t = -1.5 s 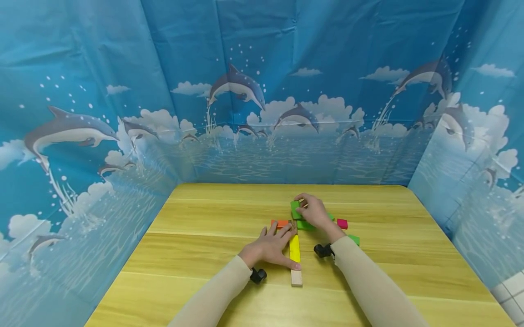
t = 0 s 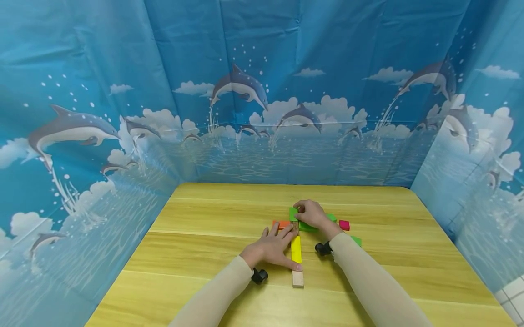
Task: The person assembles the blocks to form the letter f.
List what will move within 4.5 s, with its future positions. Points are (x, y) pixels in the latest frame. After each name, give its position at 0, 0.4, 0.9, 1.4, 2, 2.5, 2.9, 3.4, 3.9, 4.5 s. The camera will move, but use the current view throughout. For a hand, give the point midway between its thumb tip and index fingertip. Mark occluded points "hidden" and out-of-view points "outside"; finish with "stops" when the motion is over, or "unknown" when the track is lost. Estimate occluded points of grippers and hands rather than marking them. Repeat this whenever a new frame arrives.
red rectangular block: hidden hidden hidden (344, 249) (344, 249) (342, 248) (342, 249) (341, 251) (334, 237) (323, 217)
right hand: (302, 211) (304, 210) (315, 206) (335, 215) (346, 237) (346, 248) (346, 251) (344, 248) (338, 233) (329, 214)

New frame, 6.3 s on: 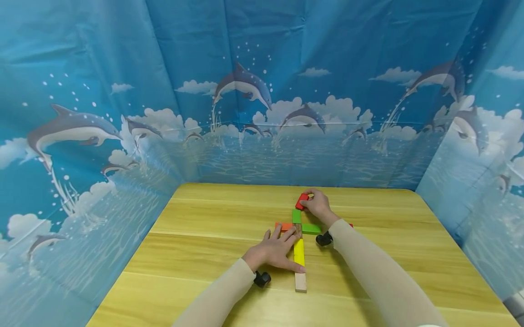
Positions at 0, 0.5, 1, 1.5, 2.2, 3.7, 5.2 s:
small green square block: (333, 220) (333, 220) (333, 220) (333, 220) (333, 220) (328, 219) (323, 207)
right hand: (310, 198) (309, 199) (310, 200) (312, 194) (327, 203) (333, 219) (329, 204)

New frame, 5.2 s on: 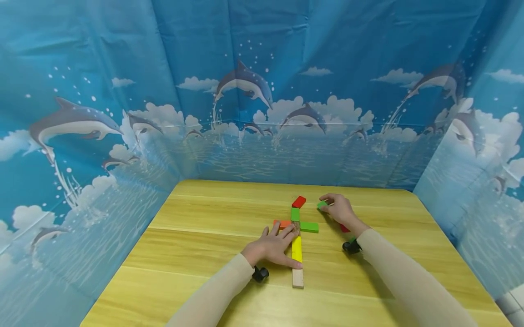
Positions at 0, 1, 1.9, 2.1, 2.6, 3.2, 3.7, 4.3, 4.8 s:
small green square block: (322, 205) (314, 197) (309, 196) stops
right hand: (328, 203) (321, 195) (316, 194) (316, 193) (325, 192) (336, 198) (349, 215) (353, 225) (354, 226)

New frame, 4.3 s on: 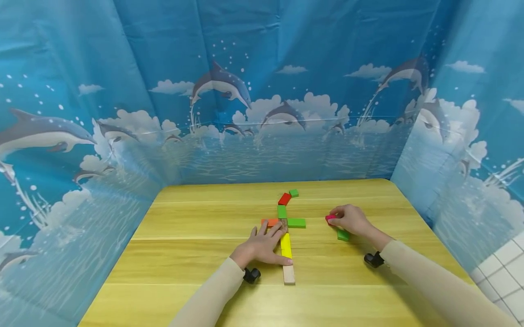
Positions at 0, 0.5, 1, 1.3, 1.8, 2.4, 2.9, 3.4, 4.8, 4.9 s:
magenta square block: (331, 218) (332, 218) (333, 218) (330, 215) (322, 206) (311, 196) (306, 193) stops
right hand: (337, 217) (338, 218) (340, 218) (336, 215) (329, 204) (318, 195) (314, 192) (311, 192) (325, 195) (327, 198)

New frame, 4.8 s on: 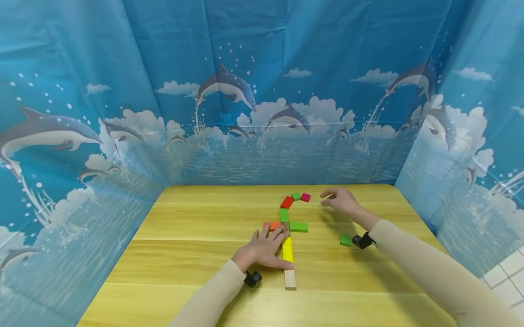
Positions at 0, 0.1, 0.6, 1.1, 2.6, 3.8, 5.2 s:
small green square block: (346, 240) (346, 240) (346, 240) (345, 240) (335, 232) (321, 208) (312, 203)
right hand: (328, 200) (330, 203) (346, 220) (349, 236) (343, 230) (329, 204) (322, 201)

